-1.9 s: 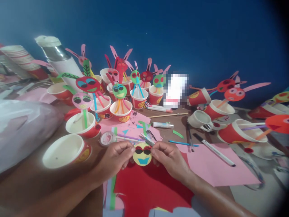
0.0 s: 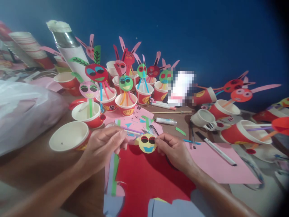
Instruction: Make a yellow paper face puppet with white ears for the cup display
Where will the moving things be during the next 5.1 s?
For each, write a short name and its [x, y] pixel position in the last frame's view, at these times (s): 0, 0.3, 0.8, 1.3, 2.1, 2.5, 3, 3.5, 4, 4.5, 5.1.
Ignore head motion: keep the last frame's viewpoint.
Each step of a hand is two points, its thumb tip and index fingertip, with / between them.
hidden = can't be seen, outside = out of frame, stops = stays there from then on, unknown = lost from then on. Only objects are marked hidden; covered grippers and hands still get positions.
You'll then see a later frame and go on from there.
yellow paper face: [147, 143] [144, 164] [141, 163] [141, 163] [141, 163] [141, 163] [141, 163] [141, 163] [141, 163] [152, 158] [161, 137]
black-handled scissors: [153, 134] [153, 134] [153, 134] [160, 140] [181, 130] [195, 125] [174, 138] [175, 141] [172, 141] [190, 132] [203, 124]
red paper sheet: [153, 176] [153, 176] [153, 176] [153, 176] [153, 176] [153, 176] [153, 176] [153, 176] [156, 172] [163, 154] [176, 135]
left hand: [124, 131]/[127, 142] [125, 128]/[127, 129] [126, 132]/[128, 140] [133, 139]/[134, 144] [131, 137]/[133, 141] [130, 135]/[132, 136] [130, 135]/[131, 138] [131, 135]/[132, 138] [131, 135]/[132, 138] [128, 133]/[131, 135] [129, 131]/[130, 132]
right hand: [155, 138]/[157, 147] [153, 155]/[156, 164] [152, 152]/[156, 159] [160, 142]/[161, 141] [178, 134]/[178, 132] [186, 130]/[187, 132] [174, 141]/[171, 139] [177, 144]/[175, 144] [174, 146]/[175, 146] [186, 136]/[188, 138] [197, 128]/[201, 133]

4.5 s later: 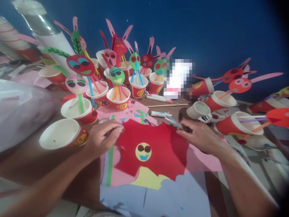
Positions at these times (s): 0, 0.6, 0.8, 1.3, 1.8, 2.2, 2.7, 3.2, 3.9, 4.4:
yellow paper face: [144, 152] [150, 132] [149, 107] stops
black-handled scissors: [182, 127] [192, 119] [192, 117] [191, 122] [194, 120] [191, 121] [188, 120] [196, 118] [159, 196] [157, 159]
red paper sheet: [154, 149] [164, 131] [165, 129] [166, 116] stops
pink paper sheet with cutouts: [117, 172] [117, 172] [117, 172] [117, 172] [117, 172] [117, 172] [114, 157] [118, 164] [116, 141] [115, 139]
yellow paper sheet with cutouts: [149, 178] [149, 178] [149, 178] [149, 178] [149, 178] [149, 178] [149, 178] [144, 146] [141, 118] [145, 117]
left hand: [120, 129]/[123, 131] [122, 127]/[123, 128] [124, 130]/[126, 131] [128, 143]/[120, 152] [115, 142]/[118, 145] [105, 170]/[110, 158] [102, 173]/[113, 172] [106, 152]/[109, 150] [98, 143]/[97, 151] [97, 143]/[96, 148]
right hand: [179, 130]/[181, 131] [190, 122]/[194, 126] [191, 121]/[194, 125] [189, 123]/[188, 121] [194, 121]/[193, 118] [188, 122]/[189, 119] [184, 123]/[186, 120] [190, 124]/[199, 129] [163, 184]/[156, 186] [166, 154]/[155, 150]

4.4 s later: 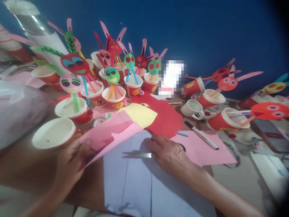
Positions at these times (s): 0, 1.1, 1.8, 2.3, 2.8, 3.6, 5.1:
black-handled scissors: [153, 156] [150, 148] [169, 147] hidden hidden [156, 146] hidden
yellow paper sheet with cutouts: [140, 115] [142, 117] [142, 118] [142, 120] [141, 120] [140, 120] [123, 115]
large white paper sheet: [178, 190] [178, 190] [177, 184] hidden hidden [166, 187] hidden
right hand: [161, 151]/[151, 147] [150, 150]/[147, 140] [161, 149]/[158, 148] unknown

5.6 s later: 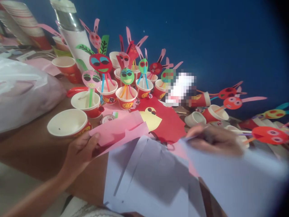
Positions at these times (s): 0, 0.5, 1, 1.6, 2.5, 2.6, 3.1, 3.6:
black-handled scissors: hidden [144, 163] [163, 180] [178, 156] [189, 122] [188, 121] [220, 115] [267, 106]
pink paper sheet with cutouts: [118, 132] [122, 144] [126, 159] [122, 155] [121, 162] [121, 162] [121, 162] [124, 158]
yellow paper sheet with cutouts: [150, 121] [148, 131] [145, 141] [162, 184] [162, 184] [162, 184] [162, 184] [153, 158]
white paper sheet: [156, 180] [158, 187] [169, 192] [177, 186] [171, 156] [169, 151] [182, 116] [228, 94]

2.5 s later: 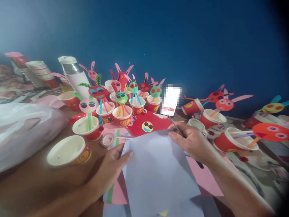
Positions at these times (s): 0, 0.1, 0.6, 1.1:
black-handled scissors: [181, 132] [179, 131] [206, 121] [244, 106]
pink paper sheet with cutouts: [117, 190] [117, 190] [117, 190] [121, 182]
yellow paper sheet with cutouts: [164, 213] [164, 213] [164, 213] [152, 178]
white paper sheet: [159, 172] [157, 166] [169, 127] [204, 102]
left hand: [135, 151]/[137, 146] [130, 146]/[135, 147] [122, 138]/[132, 142] [128, 151]/[129, 145]
right hand: [170, 132]/[169, 135] [168, 131]/[167, 133] [187, 119]/[188, 120] [224, 102]/[223, 100]

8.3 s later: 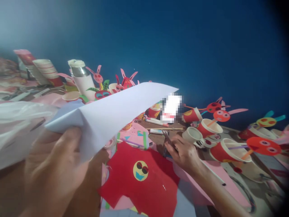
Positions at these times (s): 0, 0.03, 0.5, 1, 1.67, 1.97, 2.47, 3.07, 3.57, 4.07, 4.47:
black-handled scissors: [171, 145] [172, 144] [177, 145] [169, 139] [158, 157] [159, 165] [151, 170] [146, 170] [147, 168] stops
white paper sheet: [111, 115] [114, 114] [129, 110] [118, 119] [121, 118] [117, 114] [116, 117] [124, 120] [127, 126] stops
left hand: [86, 129]/[86, 121] [86, 129]/[86, 121] [121, 132]/[121, 123] [118, 129]/[117, 117] [121, 132]/[117, 113] [116, 128]/[111, 112] [119, 131]/[115, 118] [127, 135]/[127, 125] [128, 137]/[129, 125] stops
right hand: [168, 145]/[168, 148] [168, 145]/[169, 149] [176, 151]/[167, 144] [173, 142]/[164, 138] [171, 188]/[154, 160] [168, 201]/[157, 167] [154, 182]/[147, 172] [149, 197]/[142, 181] [149, 192]/[144, 179] [148, 189]/[143, 180] [147, 187]/[143, 180]

